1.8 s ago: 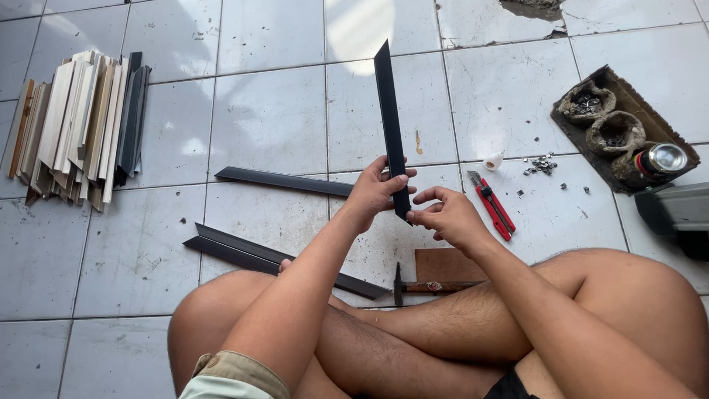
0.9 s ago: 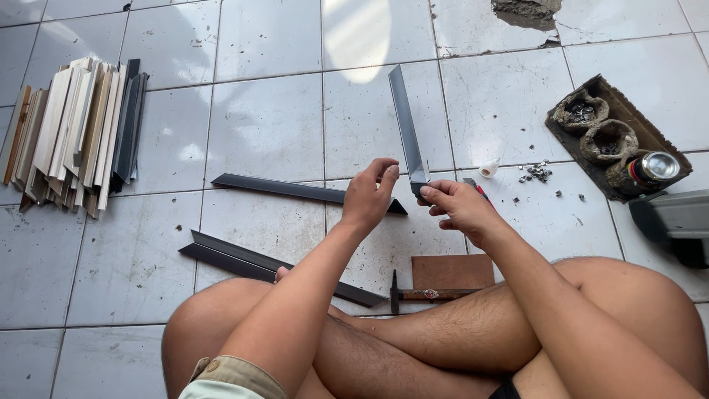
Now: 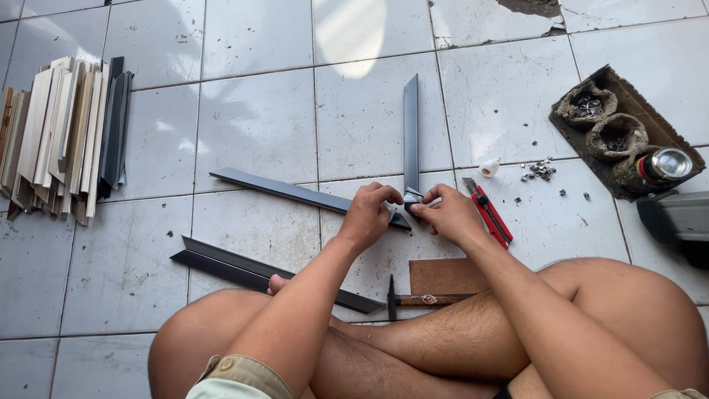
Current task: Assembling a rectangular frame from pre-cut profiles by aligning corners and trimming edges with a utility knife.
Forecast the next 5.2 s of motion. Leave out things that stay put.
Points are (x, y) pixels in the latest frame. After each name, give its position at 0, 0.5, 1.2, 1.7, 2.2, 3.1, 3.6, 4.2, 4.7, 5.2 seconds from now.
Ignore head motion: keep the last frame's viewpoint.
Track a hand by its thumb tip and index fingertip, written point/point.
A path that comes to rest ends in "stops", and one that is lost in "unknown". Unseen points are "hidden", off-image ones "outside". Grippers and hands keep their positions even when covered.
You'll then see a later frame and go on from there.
black mitered frame profile: (310, 197) (309, 206) (305, 213) stops
left hand: (384, 207)/(401, 202) (398, 225)/(398, 209) (398, 227)/(398, 211) (399, 226)/(399, 211) (399, 229)/(398, 211) (400, 227)/(399, 212) stops
right hand: (417, 210)/(426, 206) (418, 213)/(424, 212) (418, 209)/(424, 223) stops

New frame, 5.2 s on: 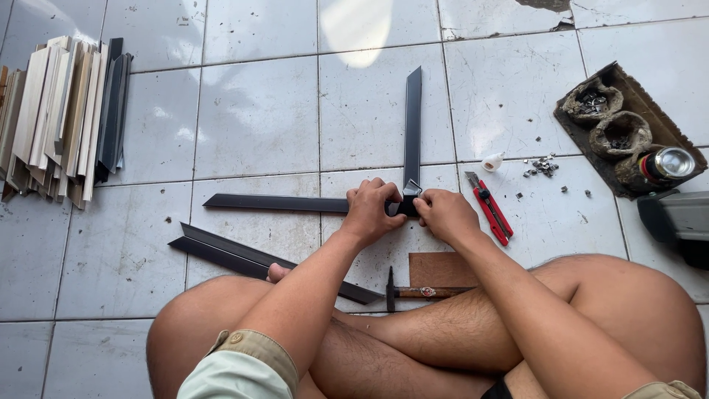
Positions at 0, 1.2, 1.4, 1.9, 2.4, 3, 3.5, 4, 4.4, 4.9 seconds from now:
left hand: (403, 216)/(400, 203) (403, 212)/(415, 196) stops
right hand: (418, 202)/(422, 216) (428, 216)/(421, 217) (428, 216)/(421, 218) (429, 214)/(419, 215) (428, 214)/(418, 215) (434, 210)/(422, 206) (429, 214)/(417, 214) (426, 213)/(414, 212) (502, 135)/(505, 176) (495, 174)/(511, 143)

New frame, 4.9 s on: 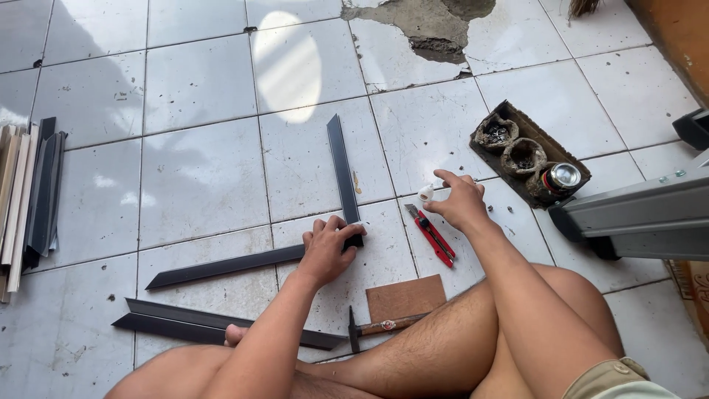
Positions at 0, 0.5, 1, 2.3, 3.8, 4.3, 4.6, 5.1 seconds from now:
black mitered frame profile: (345, 181) (344, 178) (340, 179) (341, 179) (331, 173) (333, 173) (328, 165) (330, 154)
black mitered frame profile: (255, 260) (257, 259) (253, 260) (254, 262) (251, 264) (251, 262) (259, 260) (268, 254)
small white glue bottle: (427, 194) (386, 223) (376, 254) (376, 255) (441, 190) stops
red utility knife: (432, 235) (432, 235) (432, 235) (432, 235) (432, 235) (421, 233) (414, 231) (372, 242)
left hand: (354, 247)/(363, 231) (352, 247)/(362, 229) (349, 248)/(359, 230) (350, 249)/(359, 232) (347, 242)/(356, 223) (348, 240)/(358, 222) (351, 227)/(358, 211) (359, 213)/(364, 199)
right hand: (430, 206)/(438, 176) (385, 231)/(386, 223) (379, 267)/(386, 257) (381, 264)/(389, 259) (437, 200)/(443, 188) (411, 221)/(411, 211) (411, 227)/(423, 219) (376, 235)/(381, 241)

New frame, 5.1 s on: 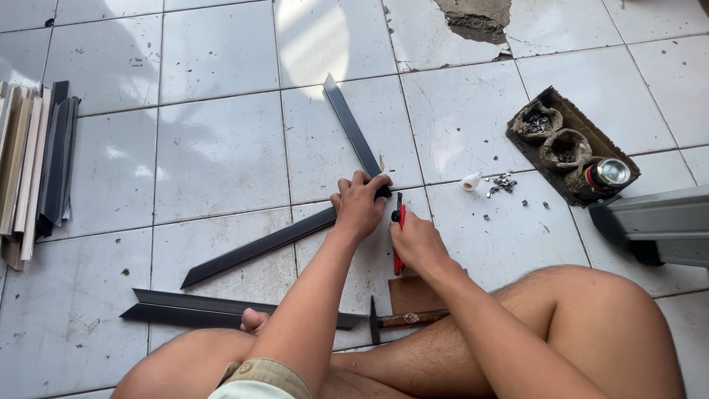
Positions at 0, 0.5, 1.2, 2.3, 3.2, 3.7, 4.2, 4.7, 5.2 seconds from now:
black mitered frame profile: (357, 135) (357, 134) (357, 134) (357, 134) (359, 134) (366, 155) (362, 180) (362, 180) (366, 171)
black mitered frame profile: (285, 236) (286, 235) (286, 234) (284, 233) (285, 232) (269, 228) (263, 244) (260, 237) (269, 227)
red utility knife: (398, 233) (396, 231) (395, 232) (394, 232) (395, 236) (461, 253) (468, 265) (458, 259) (458, 259)
left hand: (382, 200)/(388, 186) (383, 201)/(389, 186) (383, 200)/(389, 186) (382, 200)/(388, 186) (382, 200)/(388, 186) (373, 221)/(381, 213) (388, 179)/(384, 212) (341, 238)/(339, 218) (330, 228)/(341, 210)
right hand: (400, 225)/(403, 232) (394, 225)/(400, 232) (394, 226)/(397, 233) (394, 224)/(398, 234) (393, 228)/(399, 240) (455, 256)/(460, 247) (431, 228)/(437, 234) (387, 233)/(395, 256) (391, 228)/(389, 221)

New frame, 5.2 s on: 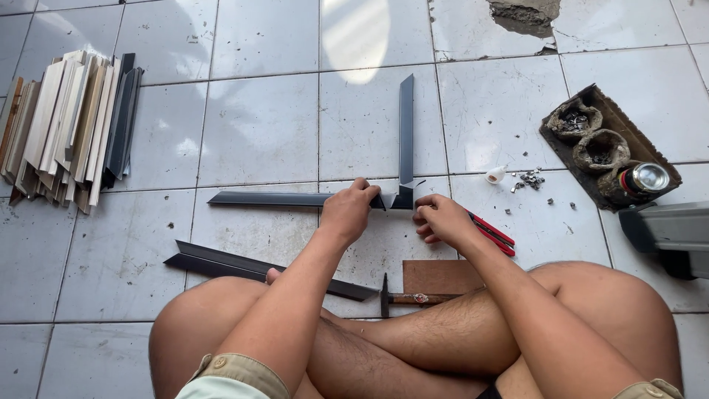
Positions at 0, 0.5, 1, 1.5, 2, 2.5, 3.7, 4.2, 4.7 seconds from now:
black mitered frame profile: (407, 141) (438, 152) (442, 156) (481, 178) (500, 205) (498, 237) (458, 270) (444, 279) (427, 294)
black mitered frame profile: (308, 199) (320, 182) (322, 180) (337, 99) (337, 93) (328, 92) (354, 75) (351, 76) (369, 90)
small white glue bottle: (495, 175) (495, 175) (495, 175) (495, 175) (495, 175) (495, 175) (495, 175) (447, 178) (407, 207)
left hand: (363, 206)/(375, 191) (392, 201)/(366, 207) (392, 196)/(373, 200) (381, 185)/(365, 157) (385, 185)/(369, 152) (377, 191)/(364, 139) (380, 209)/(384, 184) (379, 207)/(383, 184) (374, 208)/(382, 190)
right hand: (422, 211)/(421, 205) (424, 191)/(420, 194) (420, 190)/(418, 196) (400, 208)/(406, 204) (403, 211)/(410, 203) (398, 209)/(406, 202) (500, 189)/(522, 158) (440, 182)/(439, 180) (406, 218)/(402, 206)

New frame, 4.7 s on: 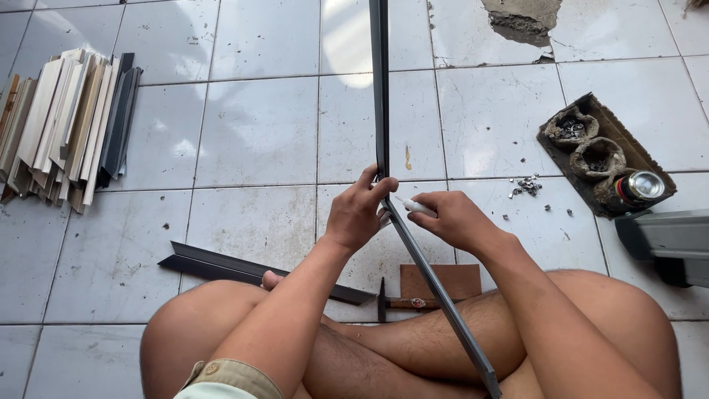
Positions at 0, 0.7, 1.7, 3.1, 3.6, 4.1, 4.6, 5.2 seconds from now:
black mitered frame profile: (441, 296) (440, 297) (439, 297) (453, 279) (472, 256) (493, 158) (485, 162) (494, 165)
black mitered frame profile: (381, 89) (387, 92) (387, 92) (363, 82) (339, 87) (344, 115) (345, 122) (340, 91)
small white glue bottle: (418, 207) (415, 208) (414, 207) (481, 189) (478, 191) (478, 191) (478, 191) hidden
left hand: (383, 208)/(391, 190) (384, 208)/(394, 191) (383, 209)/(393, 192) (390, 207)/(391, 182) (386, 205)/(383, 178) (416, 224)/(395, 177) (418, 228)/(397, 180) (422, 229)/(402, 178)
right hand: (416, 218)/(412, 207) (413, 218)/(410, 206) (412, 217)/(408, 212) (485, 201)/(483, 176) (400, 223)/(399, 197) (435, 188)/(429, 192) (440, 186)/(431, 196) (431, 192)/(428, 190)

